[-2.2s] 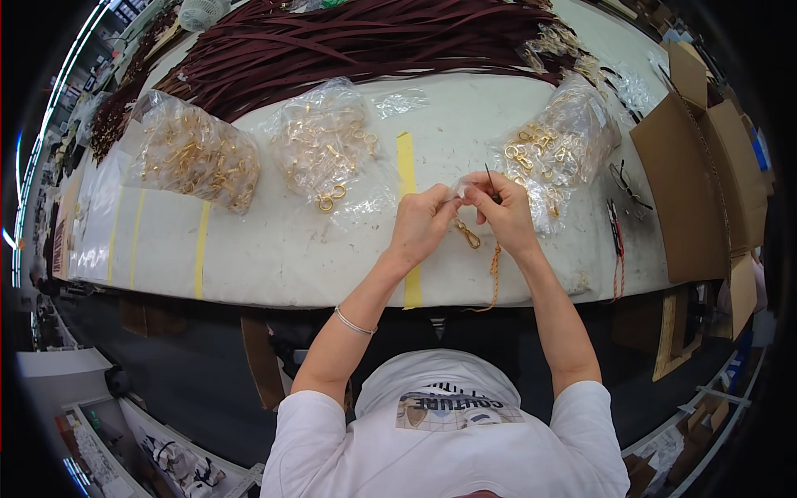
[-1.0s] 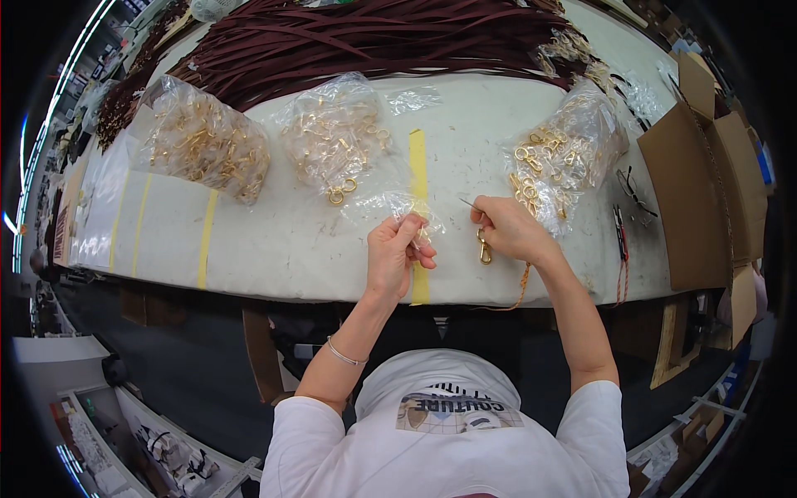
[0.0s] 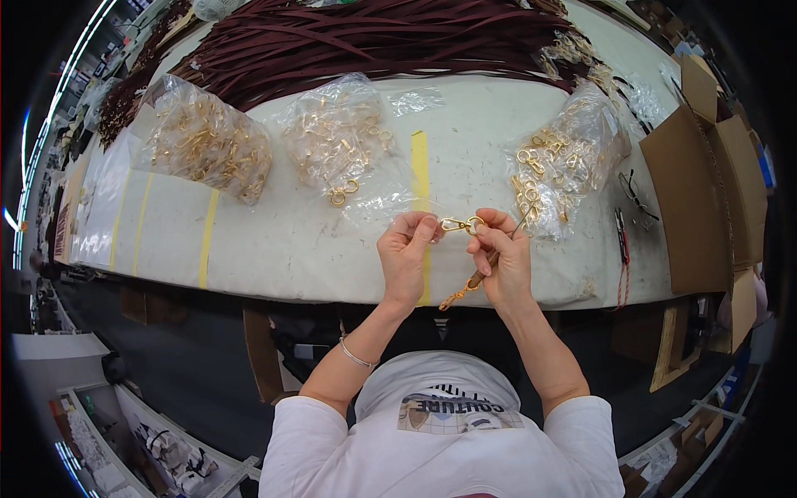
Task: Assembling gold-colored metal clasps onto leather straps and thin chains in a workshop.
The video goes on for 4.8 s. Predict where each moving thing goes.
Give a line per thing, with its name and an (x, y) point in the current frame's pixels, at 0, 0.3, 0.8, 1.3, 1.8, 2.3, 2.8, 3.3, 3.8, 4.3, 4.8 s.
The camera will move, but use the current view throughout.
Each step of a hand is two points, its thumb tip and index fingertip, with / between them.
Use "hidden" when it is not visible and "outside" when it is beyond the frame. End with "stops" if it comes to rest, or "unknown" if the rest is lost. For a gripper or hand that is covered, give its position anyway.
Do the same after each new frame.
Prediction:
awl with orange braided cord: (493, 258) (484, 252) (491, 226) (489, 237) (512, 226) (495, 226) (493, 228) (485, 243) (488, 262) stops
gold swivel clasp: (461, 225) (449, 220) (459, 224) (461, 224) (460, 231) (464, 251) (465, 258) (457, 257) (455, 237) stops
small clear plastic wrapper: (427, 228) (435, 228) (450, 214) (454, 211) (458, 213) (464, 226) (468, 254) (458, 244) (459, 244) (464, 247) (458, 244)
left hand: (429, 218)/(435, 220) (445, 223)/(449, 224) (456, 221)/(464, 230) (456, 220)/(459, 220) (457, 226)/(462, 230) (467, 241)/(469, 246) (456, 245)/(469, 254) (455, 245)/(464, 247) (450, 240)/(451, 235) (459, 244)/(464, 240) (453, 244)/(461, 237)
right hand: (481, 226)/(478, 213) (469, 229)/(476, 223) (467, 213)/(466, 217) (469, 227)/(467, 225) (481, 219)/(474, 213) (469, 224)/(471, 227) (465, 230)/(467, 237) (464, 239)/(443, 229) (479, 253)/(455, 228) (478, 249)/(459, 220) (484, 255)/(462, 232)

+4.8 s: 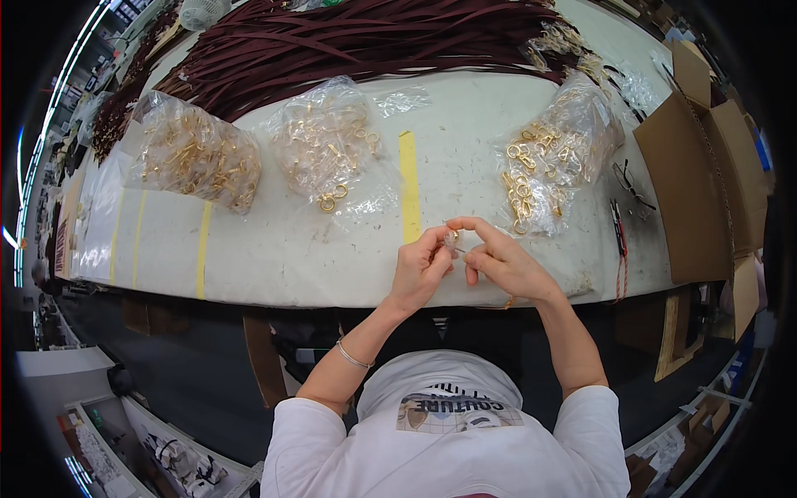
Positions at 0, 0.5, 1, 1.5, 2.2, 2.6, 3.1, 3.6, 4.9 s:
awl with orange braided cord: (481, 260) (485, 252) (482, 253) (480, 246) (476, 251) (537, 206) (539, 196) (512, 202) (499, 257)
gold swivel clasp: (451, 240) (448, 257) (446, 253) (442, 237) (437, 242) (330, 202) (330, 202) (330, 202) hidden
clear plastic strip of packaged clasps: hidden hidden hidden hidden (517, 201) (512, 190) (493, 208) (490, 223) (487, 199)
small clear plastic wrapper: (451, 244) (452, 252) (446, 247) (440, 230) (434, 234) hidden hidden hidden hidden
left hand: (446, 244)/(454, 237) (447, 250)/(453, 250) (441, 243)/(447, 249) (429, 228)/(436, 232) (422, 223)/(432, 224) (372, 208)/(391, 202) (449, 230)/(457, 225) (469, 220)/(470, 210) (446, 231)/(457, 231)
right hand: (477, 254)/(454, 232) (475, 250)/(452, 237) (476, 241)/(453, 224) (453, 251)/(459, 253) (452, 250)/(454, 254) (517, 203)/(524, 189) (517, 188)/(515, 189) (486, 198)/(482, 196) (478, 249)/(482, 245)

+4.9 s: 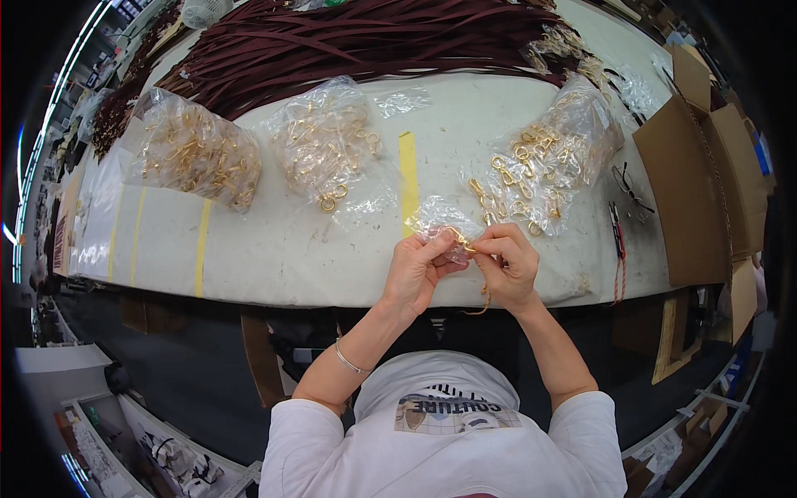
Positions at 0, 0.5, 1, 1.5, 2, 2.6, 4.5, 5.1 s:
awl with orange braided cord: (497, 258) (496, 240) (498, 249) (489, 257) (502, 245) (474, 235) (476, 257) (479, 261)
gold swivel clasp: (462, 242) (461, 248) (458, 236) (455, 248) (433, 251) (448, 257) (443, 241) (445, 245)
small clear plastic wrapper: (438, 227) (443, 224) (438, 223) (434, 234) (428, 231) (448, 250) (442, 244) (442, 245)
left hand: (444, 232)/(455, 232) (455, 238)/(458, 238) (449, 232)/(452, 230) (445, 244)/(453, 233) (432, 239)/(445, 239) (449, 240)/(461, 241) (441, 252)/(448, 245) (441, 253)/(442, 258)
right hand: (476, 250)/(479, 246) (466, 240)/(471, 240) (467, 240)/(470, 244) (468, 249)/(470, 250) (469, 239)/(464, 236) (448, 232)/(447, 233) (464, 248)/(448, 230) (468, 258)/(449, 238)

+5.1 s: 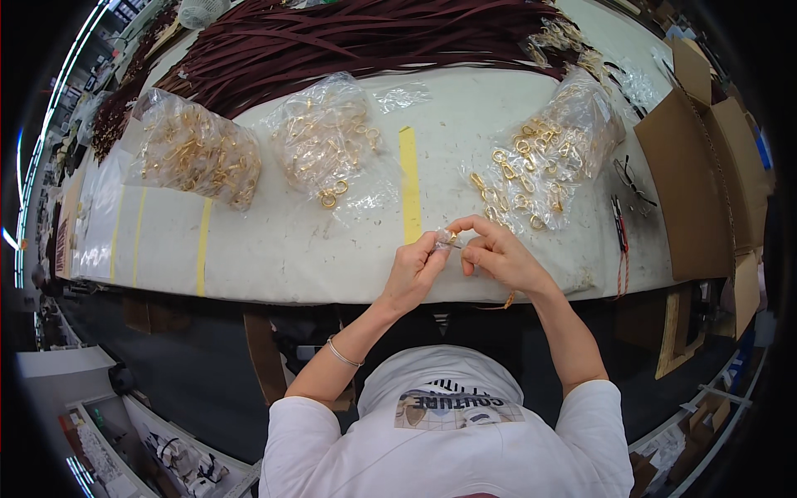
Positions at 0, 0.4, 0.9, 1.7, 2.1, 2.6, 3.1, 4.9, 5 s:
awl with orange braided cord: (479, 256) (480, 251) (500, 233) (471, 247) (493, 191) (490, 246) (500, 214) (506, 242) (504, 244)
gold swivel clasp: (446, 240) (443, 252) (433, 244) (402, 231) (334, 196) (334, 196) (334, 196) hidden hidden
gold swivel clasp: hidden hidden hidden hidden hidden (455, 226) (462, 225) (457, 249) (455, 251)
clear plastic strip of packaged clasps: (484, 195) (484, 195) (484, 195) (484, 195) (478, 186) (451, 243) (459, 235) (447, 194) (447, 194)
small clear plastic wrapper: (442, 240) (439, 243) (434, 235) (397, 229) hidden hidden hidden hidden hidden
left hand: (442, 249)/(443, 254) (441, 242)/(450, 252) (427, 235)/(441, 242) (398, 228)/(412, 231) (404, 218)/(420, 215) (445, 218)/(463, 217) (459, 239)/(463, 231) (391, 229)/(397, 223) (396, 230)/(402, 224)
right hand: (469, 253)/(450, 233) (471, 244)/(450, 228) (476, 240)/(480, 243) (450, 247)/(453, 249) (479, 194)/(485, 184) (467, 241)/(461, 232) (475, 208)/(474, 210) (473, 238)/(470, 220) (473, 243)/(469, 224)

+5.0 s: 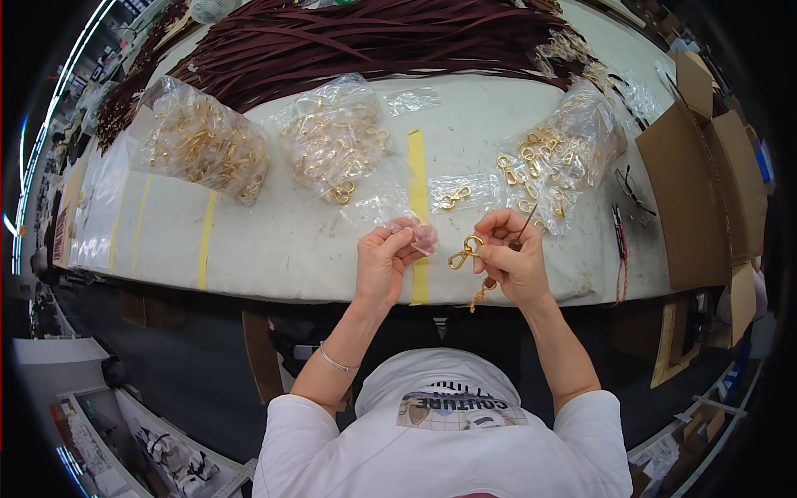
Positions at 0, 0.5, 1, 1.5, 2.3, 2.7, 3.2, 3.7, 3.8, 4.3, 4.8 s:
awl with orange braided cord: (513, 247) (520, 248) (510, 256) (513, 267) (495, 249) (487, 259) (496, 256) (492, 268) (491, 268) (487, 247) (487, 255)
small clear plastic wrapper: (420, 237) (440, 249) (439, 239) (439, 236) (458, 253) (456, 251) (456, 247) (454, 251) (453, 250) (452, 240) (452, 237)
left hand: (406, 229)/(413, 223) (428, 232)/(435, 231) (428, 224)/(440, 225) (440, 228)/(452, 227) (458, 244)/(465, 249) (456, 245)/(458, 244) (450, 243)/(455, 246) (450, 256)/(460, 254) (450, 252)/(459, 251) (448, 242)/(460, 243) (449, 244)/(448, 245)
right hand: (483, 244)/(480, 225) (494, 243)/(494, 224) (488, 251)/(486, 241) (485, 254)/(482, 255) (468, 245)/(470, 249) (467, 249)/(471, 252) (468, 254)/(472, 256) (470, 262)/(476, 261) (469, 262)/(474, 262) (461, 241)/(465, 245) (462, 247)/(463, 246)

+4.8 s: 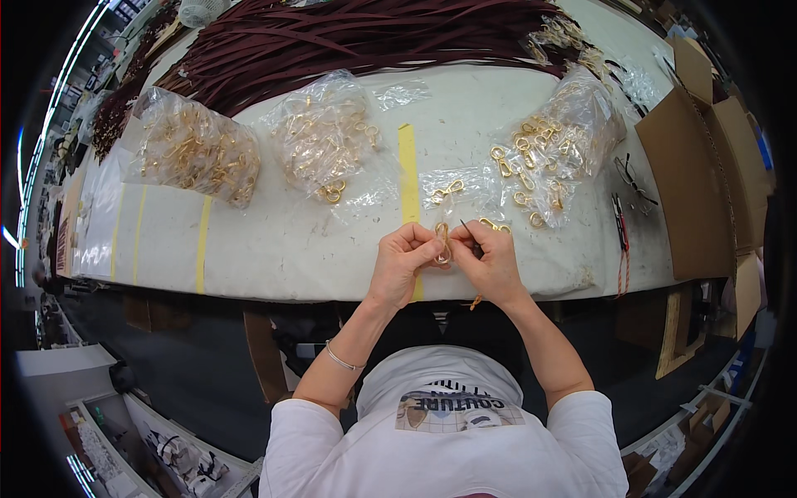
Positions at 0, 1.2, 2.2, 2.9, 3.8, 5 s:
awl with orange braided cord: (478, 250) (477, 234) (476, 232) (489, 260) (482, 254) (515, 214)
gold swivel clasp: (443, 244) (447, 247) (448, 258) (436, 251) (446, 248) (333, 192)
small clear plastic wrapper: (442, 233) (442, 228) (448, 231) (442, 252) (445, 242) hidden
left hand: (439, 240)/(439, 242) (440, 238)/(436, 238) (450, 243)/(453, 251) (440, 248)/(448, 246) (448, 252)/(455, 254) (368, 207)/(387, 199)
right hand: (453, 243)/(454, 242) (449, 230)/(451, 229) (448, 226)/(449, 232) (480, 251)/(453, 238) (472, 245)/(452, 219) (505, 225)/(505, 206)

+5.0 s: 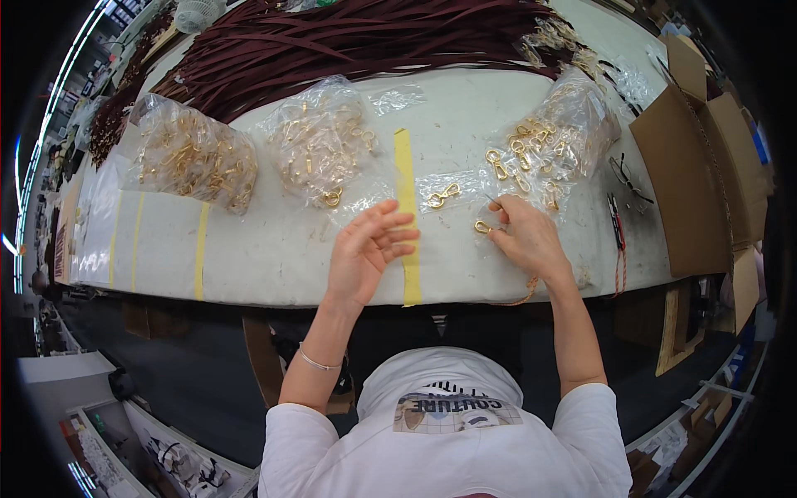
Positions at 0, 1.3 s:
awl with orange braided cord: (511, 215) (499, 200)
gold swivel clasp: (487, 228) (471, 221)
left hand: (365, 212)/(383, 203) (413, 203)/(418, 203)
right hand: (501, 227)/(501, 208) (485, 208)/(484, 200)

